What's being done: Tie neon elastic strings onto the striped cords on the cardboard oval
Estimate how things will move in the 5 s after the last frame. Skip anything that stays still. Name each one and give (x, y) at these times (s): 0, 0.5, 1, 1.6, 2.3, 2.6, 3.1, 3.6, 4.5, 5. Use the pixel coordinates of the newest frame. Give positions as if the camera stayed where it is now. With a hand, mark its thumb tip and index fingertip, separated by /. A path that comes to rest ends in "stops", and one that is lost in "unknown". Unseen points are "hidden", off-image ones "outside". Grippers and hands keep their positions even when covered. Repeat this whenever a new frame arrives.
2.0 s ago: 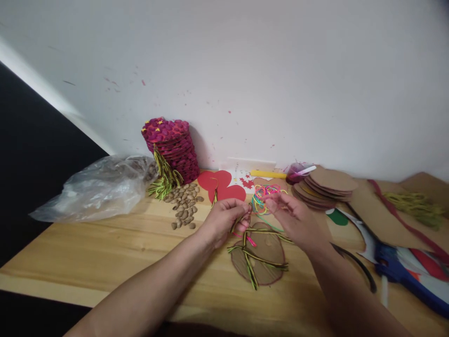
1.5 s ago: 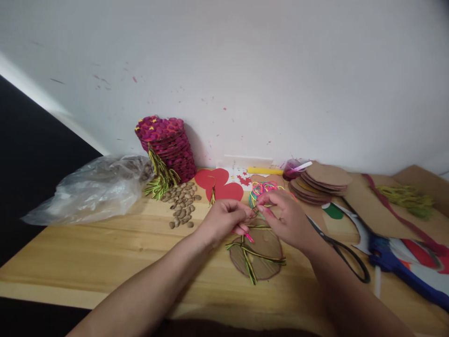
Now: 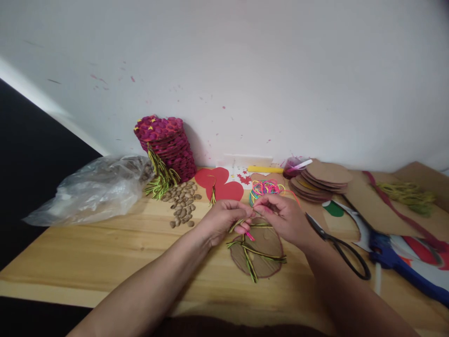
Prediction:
yellow and black striped cord: (239, 222) (237, 215) (235, 216) (239, 212) (241, 218) (243, 216) (242, 216) (239, 221) stops
left hand: (255, 212)/(253, 216) (248, 202)/(248, 205) (249, 202)/(248, 206) (250, 201)/(249, 205) (254, 209)/(254, 214) (255, 208)/(254, 214) (252, 203)/(253, 214) (257, 210)/(256, 212) (255, 211)/(252, 214) (254, 213)/(252, 215)
right hand: (257, 206)/(255, 210) (248, 214)/(247, 212) (264, 194)/(264, 200) (250, 206)/(252, 210) (251, 206)/(253, 206) (252, 204)/(254, 206) (255, 205)/(255, 207) (255, 205)/(253, 206) (255, 205)/(257, 208) (255, 206)/(257, 208)

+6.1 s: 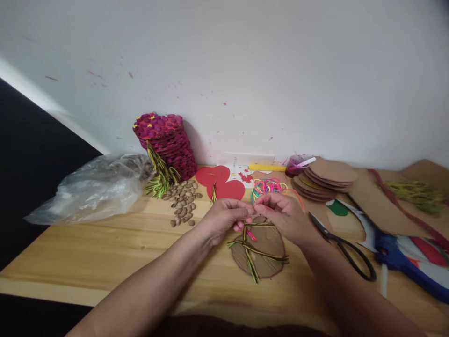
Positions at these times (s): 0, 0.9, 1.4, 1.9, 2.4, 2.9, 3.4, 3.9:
yellow and black striped cord: (243, 219) (240, 215) (235, 212) (231, 215) (225, 224) (240, 211) (243, 209) (216, 239)
thin yellow elastic band: (255, 209) (256, 200) (245, 207) (245, 204) (244, 205) (249, 208) (253, 208) (253, 198)
left hand: (256, 211)/(253, 215) (252, 205)/(251, 208) (249, 196)/(246, 200) (245, 193)/(245, 198) (246, 195)/(242, 199) (244, 209)/(247, 213) (252, 206)/(253, 210) (249, 199)/(246, 203)
right hand: (255, 206)/(255, 207) (260, 197)/(261, 201) (245, 213)/(244, 216) (248, 210)/(247, 213) (246, 214)/(248, 224) (257, 207)/(255, 209) (252, 208)/(255, 214) (263, 194)/(263, 194)

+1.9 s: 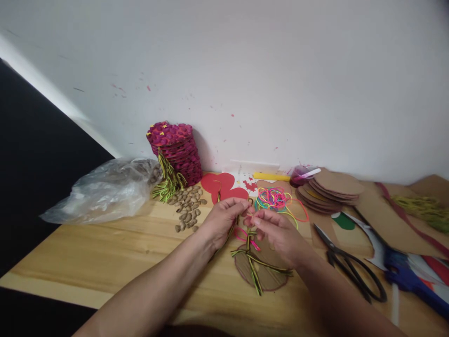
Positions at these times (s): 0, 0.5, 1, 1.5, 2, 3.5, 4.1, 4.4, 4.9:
yellow and black striped cord: (236, 223) (230, 232) (245, 220) (248, 217) (221, 247) (213, 256) (215, 252) (222, 245) (243, 225)
thin yellow elastic band: (250, 213) (249, 214) (254, 217) (258, 217) (258, 207) (255, 215) (262, 217) (251, 210) (255, 213)
left hand: (251, 202)/(251, 206) (251, 204)/(248, 207) (249, 218)/(252, 222) (257, 216)/(258, 220) (254, 208)/(251, 212) (251, 215)/(253, 220) (257, 218)/(256, 222) (255, 207)/(253, 209) (257, 210)/(254, 212)
right hand: (253, 219)/(252, 222) (250, 223)/(253, 233) (262, 217)/(260, 219) (257, 217)/(259, 223) (268, 204)/(268, 204) (264, 219)/(260, 220) (268, 209)/(268, 211) (259, 219)/(256, 217) (261, 217)/(260, 218)

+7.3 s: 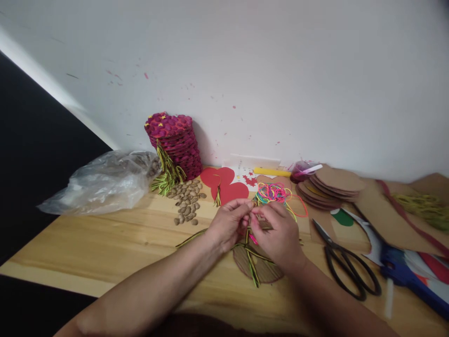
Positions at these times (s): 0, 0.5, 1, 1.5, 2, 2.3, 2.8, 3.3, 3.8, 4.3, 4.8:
yellow and black striped cord: (250, 215) (248, 215) (249, 213) (250, 214) (249, 213) (251, 203) (242, 203) (243, 204) (224, 232) (247, 214) (258, 210)
left hand: (256, 203)/(252, 205) (254, 200)/(251, 202) (253, 199)/(249, 200) (255, 202)/(251, 204) (249, 201)/(249, 200) (251, 199)/(250, 201) (252, 199)/(249, 201) (251, 197)/(248, 200) (250, 197)/(248, 200) (256, 215)/(261, 222) (258, 223)/(266, 220)
right hand: (256, 216)/(253, 216) (254, 213)/(254, 211) (254, 215)/(253, 216) (257, 215)/(255, 217) (257, 216)/(256, 218) (256, 210)/(255, 203) (251, 208)/(250, 212) (255, 213)/(251, 218) (258, 215)/(251, 214) (262, 207)/(259, 210) (261, 206)/(263, 210)

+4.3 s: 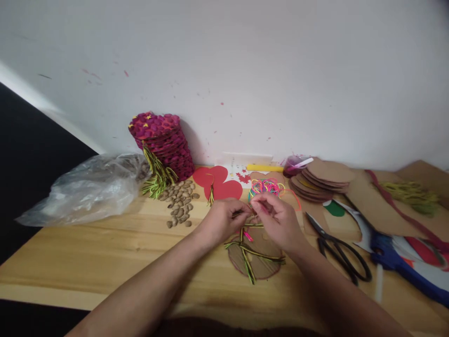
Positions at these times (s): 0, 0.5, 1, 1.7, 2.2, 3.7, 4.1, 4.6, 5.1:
yellow and black striped cord: (240, 213) (251, 208) (233, 207) (212, 242) (210, 242) (214, 236) stops
left hand: (249, 213)/(255, 220) (251, 221)/(259, 218) (248, 208)/(246, 212) (247, 212)/(244, 214) (245, 210)/(244, 212) (242, 202)/(241, 203) (243, 201)/(241, 202) (243, 199)/(240, 203) (246, 202)/(244, 206)
right hand: (254, 204)/(251, 207) (253, 204)/(255, 207) (263, 194)/(261, 191) (253, 211)/(248, 201) (255, 210)/(245, 206) (251, 205)/(253, 200) (256, 206)/(255, 207) stops

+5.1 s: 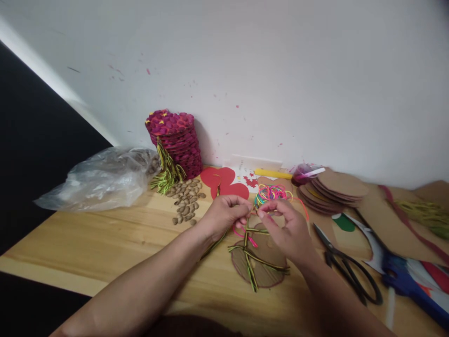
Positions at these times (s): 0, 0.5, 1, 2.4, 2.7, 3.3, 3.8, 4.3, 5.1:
yellow and black striped cord: (220, 239) (218, 241) (215, 242) (217, 240) (217, 241) (214, 243) stops
left hand: (254, 206)/(251, 210) (254, 210)/(253, 213) (253, 213)/(254, 213) (251, 209)/(251, 210) (252, 209)/(252, 211) (255, 217)/(255, 218) (254, 216)/(254, 216) (253, 209)/(252, 212) (253, 211)/(252, 213)
right hand: (262, 211)/(262, 212) (264, 212)/(264, 209) (262, 215)/(262, 215) (257, 214)/(255, 219) (258, 220)/(257, 223) (262, 212)/(261, 214) (267, 206)/(268, 207) (259, 215)/(260, 211) (260, 216)/(260, 213)

